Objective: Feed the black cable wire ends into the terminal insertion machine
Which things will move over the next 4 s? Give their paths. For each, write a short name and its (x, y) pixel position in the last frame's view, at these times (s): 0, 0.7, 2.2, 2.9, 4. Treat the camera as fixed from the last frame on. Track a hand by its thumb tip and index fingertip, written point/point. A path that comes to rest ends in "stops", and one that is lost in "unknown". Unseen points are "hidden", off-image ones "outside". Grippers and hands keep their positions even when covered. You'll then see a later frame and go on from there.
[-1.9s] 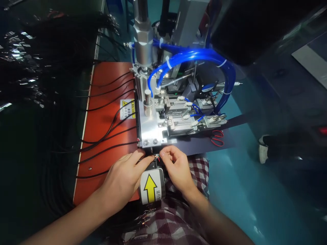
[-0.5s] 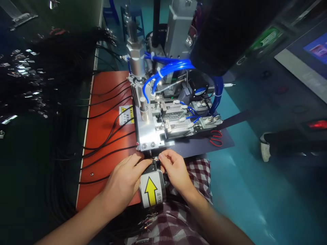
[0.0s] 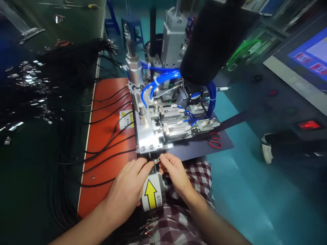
black cable with stripped wire ends: (101, 183) (92, 189) (110, 163) stops
black cable with stripped wire ends: hidden hidden (131, 204) (97, 186) (101, 185)
left hand: (143, 176)/(154, 165) (125, 190)/(130, 170) (116, 213)/(127, 212) (162, 181)/(161, 186) (163, 184)/(158, 188)
right hand: (160, 155)/(159, 164) (169, 159)/(165, 164) (165, 202)/(164, 190) (173, 180)/(170, 172) (169, 170)/(167, 174)

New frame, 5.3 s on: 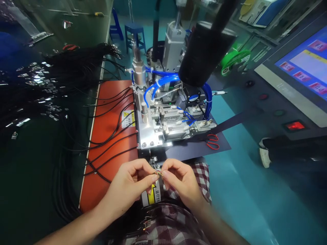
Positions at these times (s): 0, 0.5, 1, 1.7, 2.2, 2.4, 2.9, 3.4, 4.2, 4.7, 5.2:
black cable with stripped wire ends: (103, 177) (102, 175) (104, 175) (105, 176) (105, 178) (105, 182) (105, 184) (105, 182) stops
left hand: (160, 176)/(154, 180) (157, 169)/(159, 169) (156, 166)/(159, 166) (160, 176)/(156, 175) (157, 178)/(157, 179) (154, 178)/(158, 181) (154, 181)/(156, 187) (155, 179)/(156, 183) (160, 175)/(162, 179) (158, 169)/(156, 174) (158, 169)/(156, 175)
right hand: (161, 172)/(162, 176) (161, 170)/(162, 175) (160, 172)/(157, 176) (165, 165)/(161, 164) (164, 171)/(165, 175) (166, 174)/(164, 177) (165, 183)/(164, 188) (164, 171)/(163, 175) (163, 169)/(165, 176) (159, 175)/(160, 180) (160, 174)/(160, 173)

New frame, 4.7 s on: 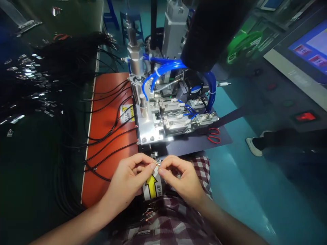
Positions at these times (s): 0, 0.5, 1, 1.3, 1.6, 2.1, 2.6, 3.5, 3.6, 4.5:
right hand: (160, 170)/(161, 175) (161, 169)/(161, 168) (163, 167)/(164, 174) (157, 172)/(159, 178) (155, 170)/(156, 175) (157, 165)/(157, 168) (158, 164)/(159, 169) (160, 163)/(158, 166) (158, 166)/(156, 166) (158, 167)/(157, 167)

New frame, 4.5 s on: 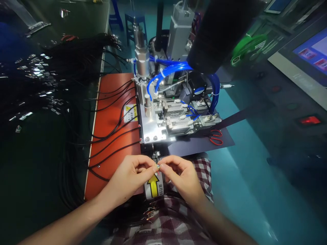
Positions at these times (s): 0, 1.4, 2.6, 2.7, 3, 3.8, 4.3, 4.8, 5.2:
black cable with stripped wire ends: (102, 178) (107, 169) (108, 169) (108, 169) (109, 167) (109, 167) (108, 166) (107, 168) (105, 169)
left hand: (160, 167)/(160, 174) (147, 161)/(159, 153) (148, 161)/(157, 154) (148, 160)/(157, 154) (149, 159)/(157, 153) (145, 163)/(157, 153) (142, 162)/(156, 153) (146, 160)/(156, 154) (146, 160)/(156, 155)
right hand: (160, 166)/(159, 166) (161, 150)/(163, 155) (163, 151)/(163, 156) (161, 150)/(163, 155) (161, 149)/(163, 155) (163, 149)/(162, 154) (164, 153)/(164, 155) (164, 154)/(162, 160) (164, 149)/(164, 155)

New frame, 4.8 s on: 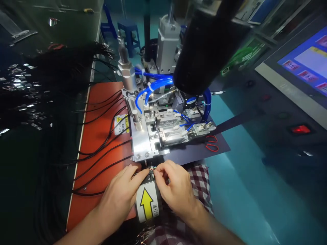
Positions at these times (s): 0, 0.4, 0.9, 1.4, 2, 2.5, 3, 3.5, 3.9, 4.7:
left hand: (139, 179)/(150, 170) (138, 179)/(150, 171) (140, 179)/(150, 171) (141, 179)/(150, 171) (139, 178)/(149, 170) (136, 183)/(149, 171) (138, 182)/(152, 170) (140, 181)/(152, 169) (127, 198)/(134, 178) (127, 203)/(129, 178)
right hand: (158, 171)/(157, 177) (158, 164)/(159, 170) (154, 168)/(156, 170) (151, 164)/(153, 168) (156, 163)/(156, 168) (153, 164)/(156, 172) (154, 164)/(156, 170) (154, 164)/(156, 171) (154, 166)/(156, 172) (173, 164)/(170, 169)

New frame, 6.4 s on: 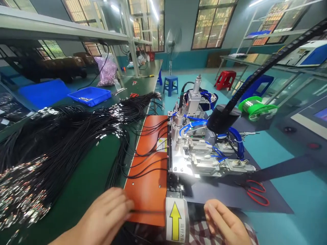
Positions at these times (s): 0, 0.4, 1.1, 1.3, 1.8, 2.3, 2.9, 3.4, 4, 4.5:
black cable with stripped wire ends: (143, 212) (162, 201) (141, 195) (141, 194) (140, 195) (140, 197) (140, 195) (141, 194) (140, 195) (139, 199)
left hand: (128, 212)/(139, 215) (152, 205)/(157, 207) (189, 189)/(191, 185) (188, 189)/(190, 185) (188, 190)/(190, 187) (186, 183)/(182, 194) (186, 188)/(183, 196) (187, 188)/(184, 196) (191, 199)/(188, 205) (189, 193)/(186, 198)

